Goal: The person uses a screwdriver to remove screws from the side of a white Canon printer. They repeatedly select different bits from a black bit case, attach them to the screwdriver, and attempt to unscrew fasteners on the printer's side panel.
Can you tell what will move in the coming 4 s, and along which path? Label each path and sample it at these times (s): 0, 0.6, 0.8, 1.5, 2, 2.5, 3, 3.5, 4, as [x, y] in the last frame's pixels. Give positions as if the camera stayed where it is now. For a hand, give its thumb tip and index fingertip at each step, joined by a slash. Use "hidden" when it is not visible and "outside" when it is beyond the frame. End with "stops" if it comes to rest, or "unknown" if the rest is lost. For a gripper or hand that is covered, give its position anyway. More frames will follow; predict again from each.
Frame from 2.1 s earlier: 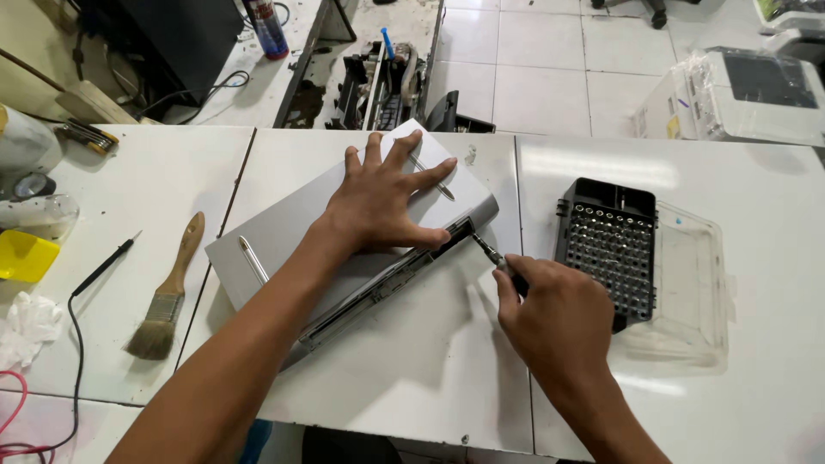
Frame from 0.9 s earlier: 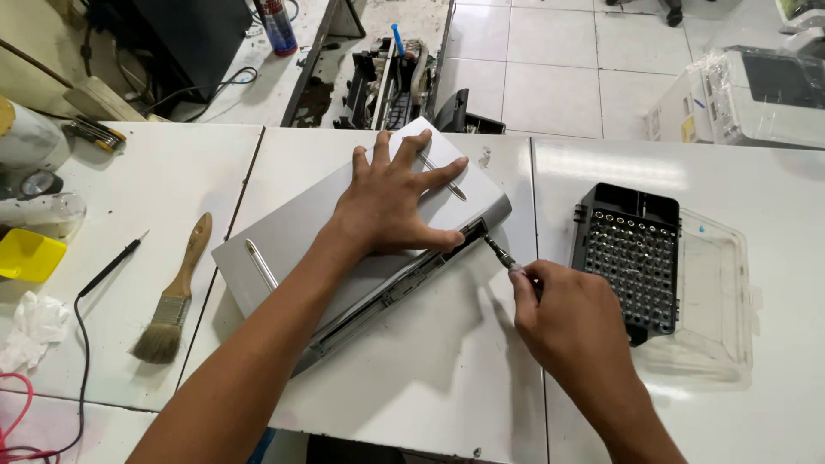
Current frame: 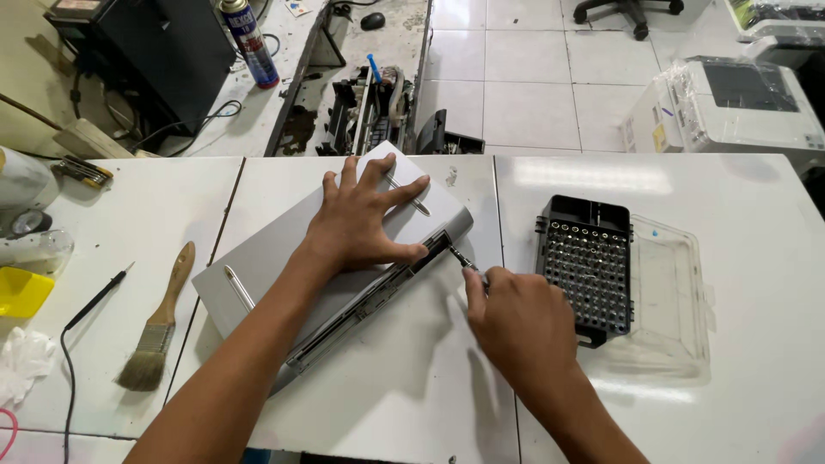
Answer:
black and grey screwdriver: [478, 275] [468, 280] [474, 279] [486, 303] [495, 301] [484, 294] [477, 284] [480, 284] [483, 277]
left hand: [425, 256]/[424, 184] [411, 259]/[425, 185] [411, 260]/[424, 185] [417, 257]/[423, 184] [416, 262]/[423, 186] [417, 264]/[424, 187] [413, 264]/[425, 189] [415, 265]/[426, 189] [428, 257]/[401, 156]
right hand: [479, 278]/[494, 286] [469, 288]/[469, 279] [470, 286]/[471, 281] [489, 325]/[490, 287] [501, 325]/[498, 296] [490, 310]/[483, 281] [492, 304]/[479, 277] [486, 302]/[478, 278] [489, 282]/[478, 300]

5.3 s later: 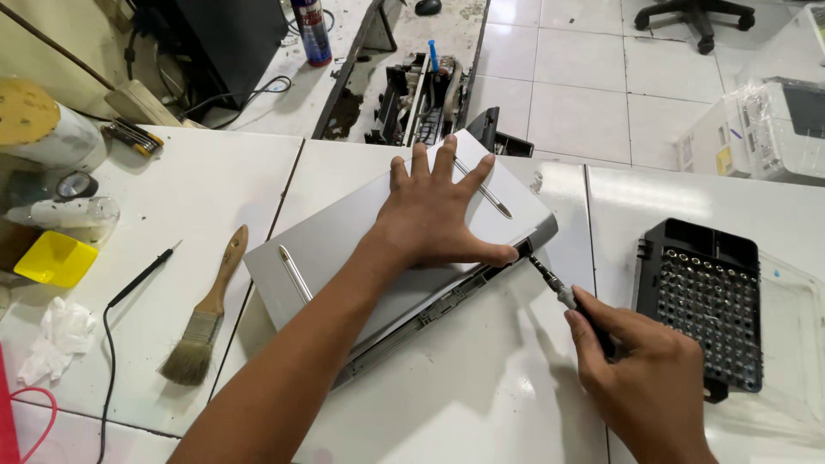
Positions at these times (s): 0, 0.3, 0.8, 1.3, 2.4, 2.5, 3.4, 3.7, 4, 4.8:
black and grey screwdriver: [572, 303] [575, 305] [568, 300] [564, 291] [548, 256] [549, 255] [567, 241] [553, 234] [560, 230] [557, 242]
silver-white portable printer: [398, 255] [398, 252] [395, 251] [392, 249] [383, 236] stops
left hand: [516, 260]/[492, 155] [515, 259]/[492, 155] [509, 255]/[489, 155] [509, 249]/[491, 156] [506, 220]/[475, 145] [504, 217]/[473, 144] [503, 215]/[466, 142] [495, 213]/[469, 138] [495, 215]/[469, 136] [515, 234]/[491, 145]
right hand: [573, 321]/[576, 287] [598, 294]/[565, 326] [565, 308]/[570, 296] [556, 296]/[557, 306] [559, 253]/[548, 276] [553, 254]/[543, 278] [554, 245]/[566, 233] [556, 227]/[571, 269] [543, 236]/[566, 236] [558, 235]/[555, 232]

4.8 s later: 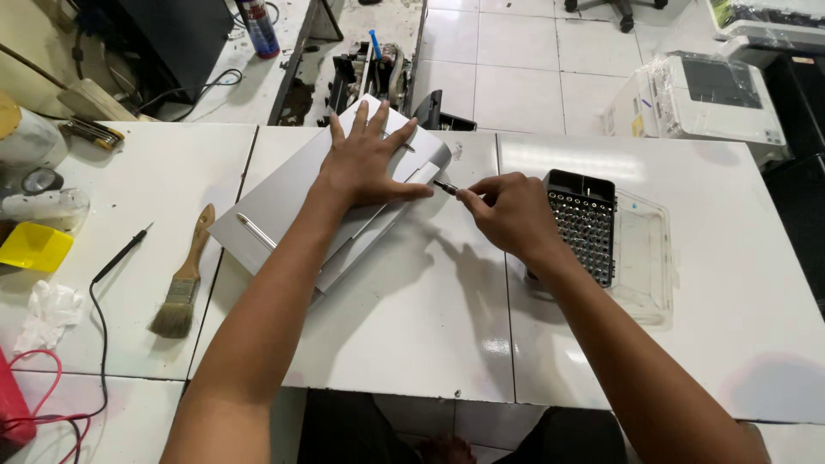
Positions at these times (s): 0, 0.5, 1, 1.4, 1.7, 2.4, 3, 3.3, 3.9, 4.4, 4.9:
left hand: [436, 193]/[415, 123] [430, 186]/[417, 121] [425, 181]/[417, 121] [426, 177]/[417, 119] stops
right hand: [467, 190]/[467, 189] [469, 193]/[474, 197] [466, 194]/[471, 195] [466, 194]/[472, 190] [470, 193]/[465, 206] [470, 188]/[476, 191] [468, 195]/[476, 179] [467, 185]/[474, 191] [466, 191]/[467, 178] stops

